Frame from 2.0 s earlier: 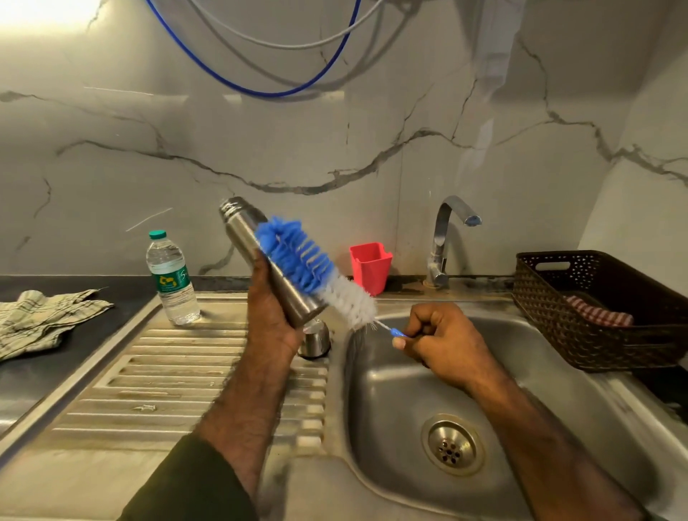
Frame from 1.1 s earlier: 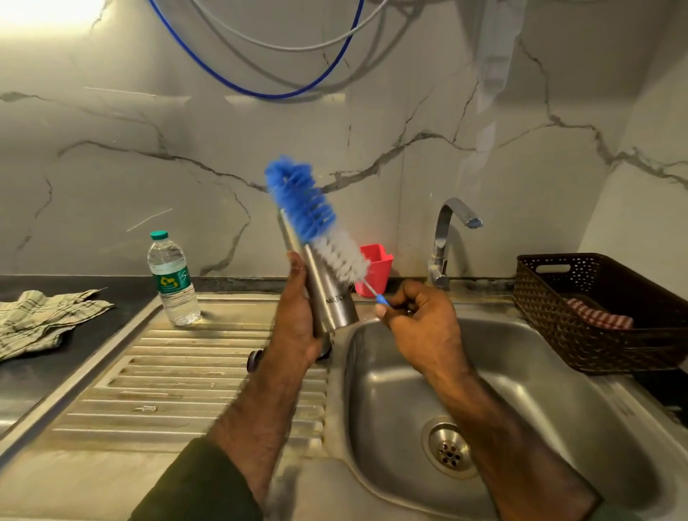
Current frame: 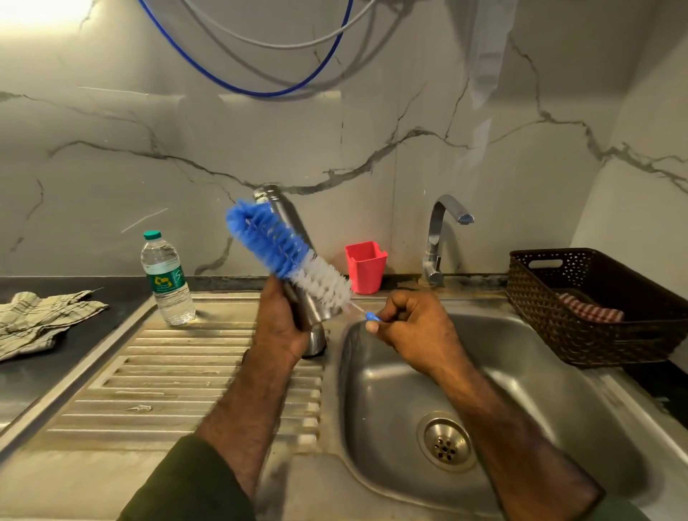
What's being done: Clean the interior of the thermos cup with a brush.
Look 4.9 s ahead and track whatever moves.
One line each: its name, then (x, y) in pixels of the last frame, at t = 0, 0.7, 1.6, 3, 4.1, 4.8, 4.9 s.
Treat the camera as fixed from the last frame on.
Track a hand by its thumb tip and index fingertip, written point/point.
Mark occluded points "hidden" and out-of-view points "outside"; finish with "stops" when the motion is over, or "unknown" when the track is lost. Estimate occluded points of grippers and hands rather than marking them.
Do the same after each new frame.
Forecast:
stainless steel thermos: (295, 252) (313, 269) (300, 261) (332, 219) (340, 225) (326, 215) (309, 212)
blue and white bottle brush: (315, 276) (330, 253) (338, 257) (380, 243) (363, 271) (387, 243) (373, 258)
left hand: (289, 259)/(318, 258) (289, 254)/(326, 258) (298, 253)/(318, 253) (347, 224)/(362, 226) (338, 220)/(355, 226) (329, 199)/(348, 203) (316, 203)/(338, 207)
right hand: (369, 323)/(385, 328) (371, 312)/(383, 318) (380, 320)/(395, 327) (390, 298)/(388, 293) (382, 309)/(378, 305) (394, 302)/(390, 308) (387, 312)/(383, 316)

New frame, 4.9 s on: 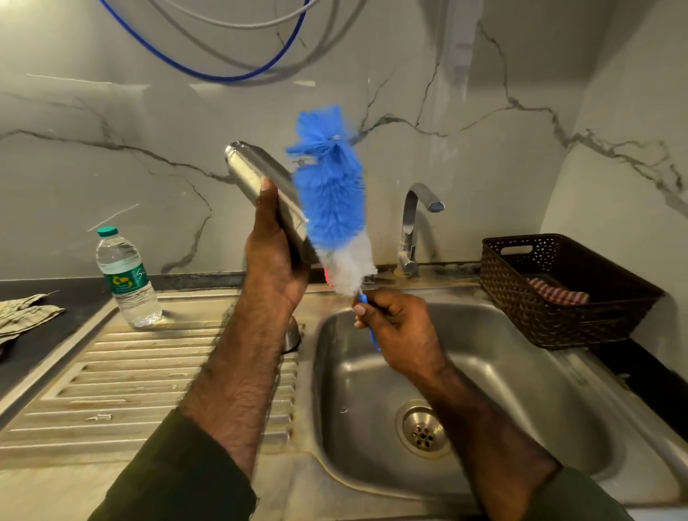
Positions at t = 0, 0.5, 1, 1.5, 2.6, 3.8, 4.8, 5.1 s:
stainless steel thermos: (273, 202) (276, 201) (306, 207) (296, 203) (284, 188) (289, 207) (260, 239) (270, 241)
blue and white bottle brush: (343, 249) (341, 241) (322, 264) (364, 234) (333, 265) (348, 254) (362, 219) (349, 225)
left hand: (280, 192)/(305, 197) (294, 192)/(314, 205) (303, 208)/(319, 220) (297, 190)/(322, 197) (324, 211)/(343, 222) (297, 192)/(318, 204) (265, 238)/(265, 250) (274, 239)/(273, 250)
right hand: (358, 304)/(355, 308) (352, 305)/(349, 309) (344, 304)/(342, 311) (365, 295)/(360, 303) (339, 303)/(337, 306) (349, 309)/(345, 314) (385, 215)/(392, 202) (362, 219)/(369, 201)

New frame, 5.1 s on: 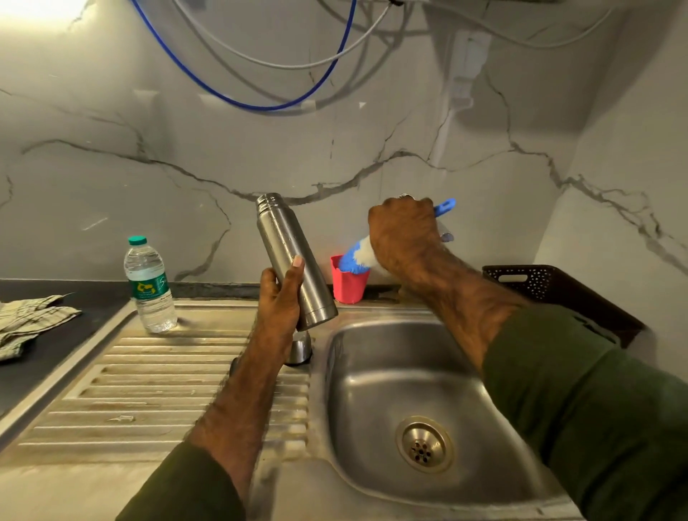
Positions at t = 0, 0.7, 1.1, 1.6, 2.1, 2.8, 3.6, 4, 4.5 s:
stainless steel thermos: (296, 260) (294, 262) (309, 265) (393, 303) (430, 365) (419, 337) (394, 324) (341, 300) (173, 310)
blue and white bottle brush: (370, 250) (352, 248) (360, 245) stops
left hand: (302, 260)/(296, 268) (299, 263)/(292, 267) (310, 265)/(306, 270) (333, 286)/(348, 297) (315, 291)/(329, 301) (300, 285)/(324, 299) (358, 324)/(352, 318) (296, 306)/(289, 303) (159, 370)/(161, 328)
right hand: (381, 245)/(388, 230) (365, 233)/(360, 216) (322, 214)/(339, 225) (369, 284)/(391, 270) (405, 389)/(402, 357) (407, 384)/(394, 349) (387, 354)/(372, 305) (365, 306)/(369, 271) (188, 280)/(211, 238)

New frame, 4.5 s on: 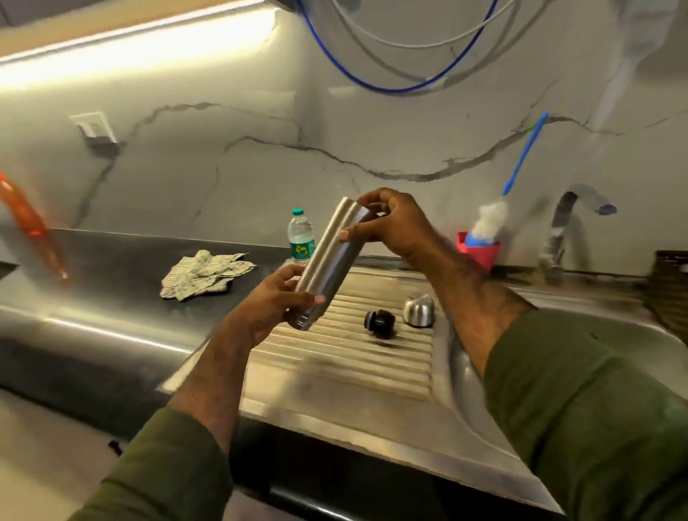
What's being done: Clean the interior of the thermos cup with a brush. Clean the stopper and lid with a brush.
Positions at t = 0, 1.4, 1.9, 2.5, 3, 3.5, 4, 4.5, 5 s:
stainless steel thermos: (329, 262) (273, 288) (274, 282) stops
blue and white bottle brush: (492, 217) (492, 217) (492, 217) (492, 217) (492, 217) (492, 217) (491, 212) (502, 188) (512, 178)
black thermos stopper: (380, 322) (380, 322) (380, 322) (380, 322) (382, 324) (400, 296) (429, 229) (432, 229) (436, 219)
left hand: (321, 304)/(318, 277) (285, 299)/(256, 260) (328, 317)/(299, 304) (422, 292)/(410, 277) (370, 338)/(391, 313) (403, 303)/(408, 278) (431, 228)/(422, 229) (433, 226)/(424, 228) (432, 213)/(430, 215)
right hand: (345, 237)/(360, 205) (273, 273)/(277, 226) (339, 282)/(347, 232) (469, 278)/(485, 245) (461, 267)/(473, 243) (462, 240)/(462, 225) (522, 204)/(514, 182) (517, 160)/(518, 147) (537, 174)/(539, 147)

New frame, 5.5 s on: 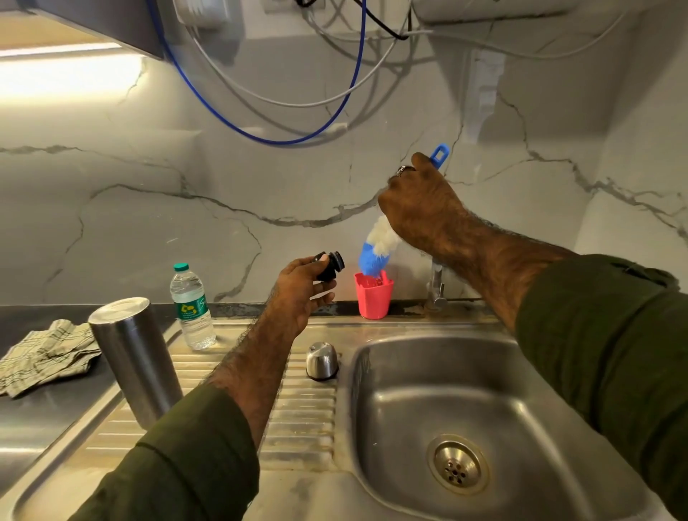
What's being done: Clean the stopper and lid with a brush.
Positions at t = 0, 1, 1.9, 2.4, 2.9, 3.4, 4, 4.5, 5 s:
blue and white bottle brush: (386, 232) (380, 257) (375, 304) (370, 296) (366, 292) (360, 290) (356, 279) (361, 276) (360, 284)
black thermos stopper: (329, 265) (306, 281) (299, 295) (307, 291) (316, 298) (326, 303) (339, 302) (368, 319) (346, 307)
left hand: (323, 261)/(321, 263) (296, 282)/(306, 284) (291, 291)/(296, 290) (302, 293)/(304, 287) (314, 298)/(311, 288) (331, 309)/(325, 293) (342, 311)/(328, 293) (376, 338)/(362, 305) (356, 322)/(338, 294)
right hand: (408, 227)/(406, 206) (424, 287)/(420, 278) (423, 341)/(421, 325) (416, 338)/(415, 322) (407, 338)/(406, 324) (403, 334)/(403, 321) (393, 330)/(395, 317) (387, 327)/(388, 323) (387, 336)/(388, 333)

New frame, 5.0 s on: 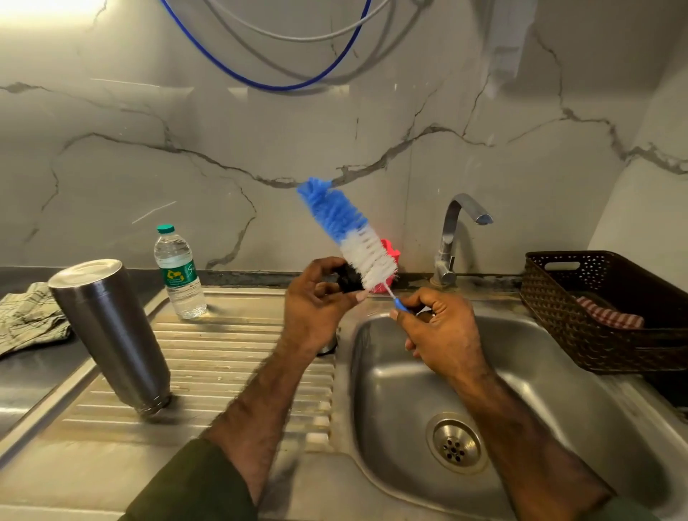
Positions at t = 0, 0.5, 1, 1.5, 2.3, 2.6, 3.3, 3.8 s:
blue and white bottle brush: (365, 252) (361, 258) (366, 264) (368, 271) (353, 264) (355, 258) (350, 274) (352, 272)
black thermos stopper: (348, 278) (341, 275) (336, 275) (342, 285) (322, 272) (335, 277) (307, 272) (314, 270)
left hand: (359, 295)/(340, 264) (349, 298)/(334, 263) (340, 297)/(331, 259) (334, 293)/(344, 273) (318, 269)/(329, 269) (340, 279)/(332, 266) (314, 271)/(308, 260) (332, 286)/(319, 259)
right hand: (394, 311)/(395, 308) (397, 315)/(400, 313) (402, 321)/(406, 319) (409, 324)/(413, 324) (384, 330)/(393, 326) (389, 317)/(390, 312) (390, 330)/(395, 325) (389, 327)/(395, 323)

